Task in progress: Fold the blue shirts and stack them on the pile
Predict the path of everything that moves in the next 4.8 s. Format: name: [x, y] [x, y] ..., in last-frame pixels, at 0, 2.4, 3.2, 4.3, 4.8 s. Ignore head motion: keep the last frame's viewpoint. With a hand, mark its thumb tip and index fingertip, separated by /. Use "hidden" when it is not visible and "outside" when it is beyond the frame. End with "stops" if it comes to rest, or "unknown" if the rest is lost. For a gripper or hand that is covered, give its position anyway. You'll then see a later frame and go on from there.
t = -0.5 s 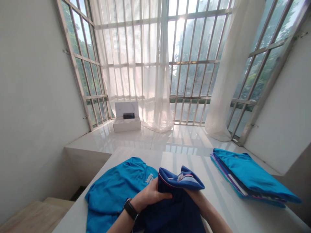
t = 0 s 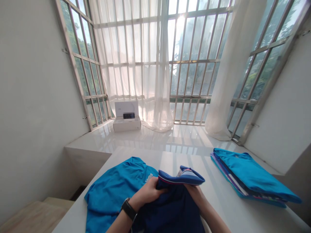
navy blue polo shirt: [171, 207] outside outside outside outside
left hand: [171, 191]/[175, 181] [141, 219]/[148, 211] [126, 190]/[132, 184] outside/[52, 231] outside
right hand: [182, 177]/[179, 175] [175, 189]/[160, 196] [197, 191]/[182, 190] unknown

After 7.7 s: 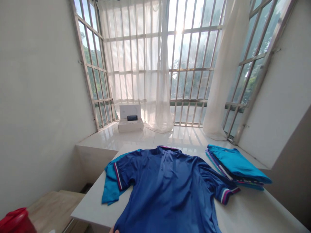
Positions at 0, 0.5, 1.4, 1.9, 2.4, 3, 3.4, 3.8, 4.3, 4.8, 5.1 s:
navy blue polo shirt: hidden [170, 194] [172, 187] [170, 186] [176, 194] [179, 191] [175, 191] [170, 194] [171, 190] [165, 184] [164, 186]

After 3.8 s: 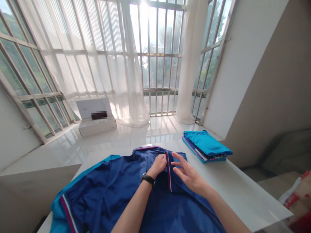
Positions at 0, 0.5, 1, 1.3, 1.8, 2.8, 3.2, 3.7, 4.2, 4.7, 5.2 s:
navy blue polo shirt: [155, 201] [156, 192] [149, 189] [148, 189] [147, 189] [150, 187] [150, 191] [152, 193] [152, 196] [152, 197] [157, 196]
left hand: [168, 154]/[171, 162] [171, 165]/[170, 160] [163, 156]/[163, 157] [162, 157]/[162, 158] [156, 160]/[156, 155] [99, 181]/[97, 177] [96, 189]/[90, 180] [80, 195]/[73, 192] [85, 191]/[90, 184] [90, 183]/[90, 183] [138, 156]/[133, 156]

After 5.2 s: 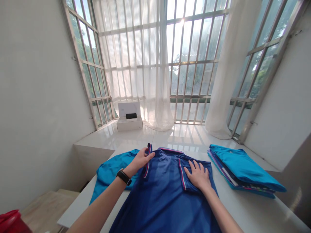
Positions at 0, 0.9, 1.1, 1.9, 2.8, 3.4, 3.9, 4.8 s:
left hand: [155, 154]/[152, 153] [150, 159]/[148, 159] [149, 154]/[147, 155] [160, 162]/[158, 161] [164, 158]/[163, 157] [137, 199]/[137, 191] [125, 222]/[131, 208] [163, 178]/[162, 168]

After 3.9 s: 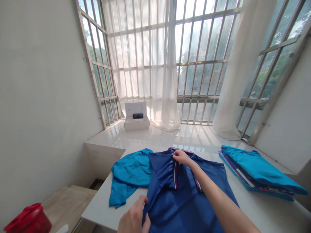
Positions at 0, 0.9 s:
left hand: [146, 218]/[150, 205] [177, 177]/[175, 168]
right hand: [171, 155]/[173, 155] [179, 173]/[178, 168]

